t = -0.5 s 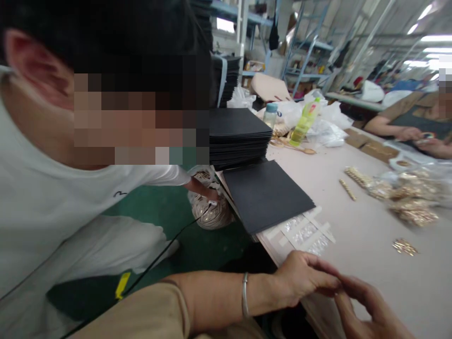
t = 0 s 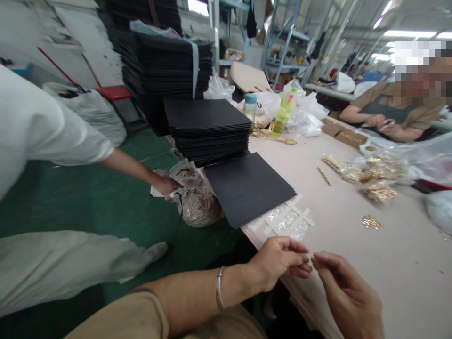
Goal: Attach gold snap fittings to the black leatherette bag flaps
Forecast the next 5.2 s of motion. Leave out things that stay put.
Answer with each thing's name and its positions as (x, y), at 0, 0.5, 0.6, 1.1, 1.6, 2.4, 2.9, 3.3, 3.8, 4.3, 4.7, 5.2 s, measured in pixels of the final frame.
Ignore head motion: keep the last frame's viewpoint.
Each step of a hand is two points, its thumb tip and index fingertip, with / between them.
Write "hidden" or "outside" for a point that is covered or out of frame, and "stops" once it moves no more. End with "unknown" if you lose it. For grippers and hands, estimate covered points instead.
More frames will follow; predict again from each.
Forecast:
black leatherette flap: (249, 186) (247, 186) (248, 187) (269, 217) (294, 236) (298, 236) (328, 237) (347, 271) (324, 269) (322, 262) (326, 269) (329, 268)
gold snap fitting: hidden hidden hidden hidden (291, 239) (285, 234) hidden hidden hidden hidden (317, 271) (319, 276)
small gold washer: hidden hidden hidden hidden hidden hidden hidden hidden (370, 220) (352, 238) (335, 256) (321, 275)
left hand: (315, 261)/(308, 253) (216, 212)/(219, 220) (215, 204)/(214, 211) (244, 228)/(238, 218) (282, 245)/(275, 243) (278, 241)/(270, 255) (298, 251)/(308, 233) (296, 272)/(331, 261) (283, 288)/(316, 276) (291, 276)/(320, 275) (294, 300)/(318, 279) (294, 297)/(318, 282)
right hand: (319, 263)/(316, 258) (262, 190)/(258, 191) (255, 190)/(252, 191) (285, 233)/(279, 237) (289, 236)/(288, 236) (285, 234)/(286, 234) (308, 232)/(311, 231) unknown

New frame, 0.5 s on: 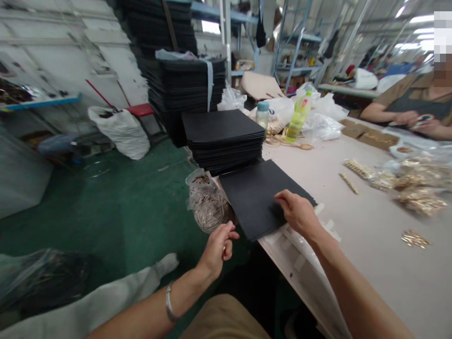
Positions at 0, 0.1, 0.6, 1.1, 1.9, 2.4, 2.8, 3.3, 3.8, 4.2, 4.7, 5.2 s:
black leatherette flap: (263, 195) (263, 196) (287, 229) (317, 252) (322, 252) (359, 256) (386, 300) (356, 293) (353, 284) (357, 292) (362, 292) (361, 287)
gold snap fitting: hidden hidden hidden (314, 254) (306, 248) hidden hidden hidden hidden (346, 294) (349, 300) (350, 299)
small gold washer: hidden hidden hidden hidden hidden hidden hidden (411, 236) (389, 257) (368, 278) (352, 299) (352, 298)
left hand: (231, 221)/(235, 229) (230, 213)/(230, 219) (261, 240)/(254, 229) (304, 262)/(295, 258) (299, 257)/(290, 271) (323, 271)/(334, 250) (321, 294)/(365, 285) (307, 310)/(345, 299) (314, 297)/(351, 300) (320, 326)/(348, 304) (319, 322)/(348, 308) (326, 314)/(352, 308)
right hand: (279, 199)/(274, 199) (271, 198)/(267, 199) (306, 247)/(299, 251) (310, 251)/(309, 251) (306, 248)/(307, 248) (334, 248)/(337, 247) unknown

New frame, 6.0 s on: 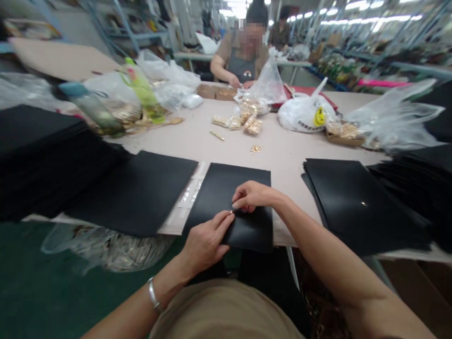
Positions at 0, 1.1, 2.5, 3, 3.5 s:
black leatherette flap: (232, 205) (224, 204) (352, 203) (332, 184) (332, 184)
left hand: (220, 241)/(231, 217) (225, 233)/(235, 220) (214, 219)/(220, 215) (212, 222)/(220, 217) (212, 225)/(220, 221)
right hand: (233, 207)/(233, 205) (256, 242)/(252, 221) (378, 201)/(384, 198) (319, 195)/(319, 188) (302, 199)/(300, 194)

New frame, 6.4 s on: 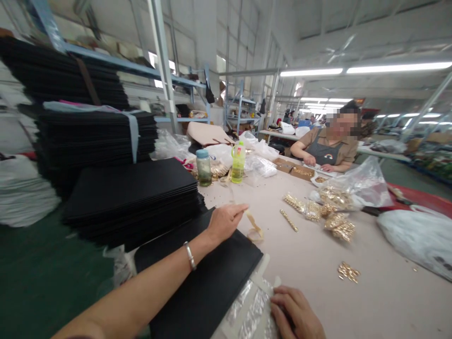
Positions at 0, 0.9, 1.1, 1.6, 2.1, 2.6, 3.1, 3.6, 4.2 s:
long tan paper strip: (254, 228) (231, 288) (233, 285) (230, 263) (229, 255) (226, 251) (239, 243) (237, 246) (241, 250)
left hand: (242, 212)/(249, 207) (218, 234)/(224, 228) (232, 211)/(235, 216) (235, 208)/(238, 207) (228, 206)/(237, 206) (237, 199)/(237, 185) (244, 198)/(245, 191) (237, 196)/(240, 192) (238, 198)/(239, 195)

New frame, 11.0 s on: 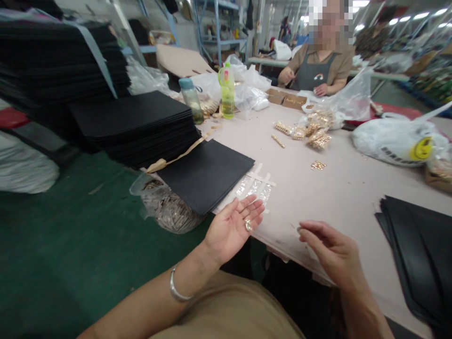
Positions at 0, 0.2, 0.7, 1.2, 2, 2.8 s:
left hand: (239, 199)/(255, 197) (244, 199)/(259, 197) (243, 201)/(257, 200) (241, 203)/(252, 202) (211, 208)/(213, 198) (197, 204)/(204, 201)
right hand: (303, 232)/(301, 226) (265, 238)/(258, 228) (255, 236)/(246, 232) (254, 238)/(246, 237) (276, 224)/(274, 223) (276, 220)/(276, 220)

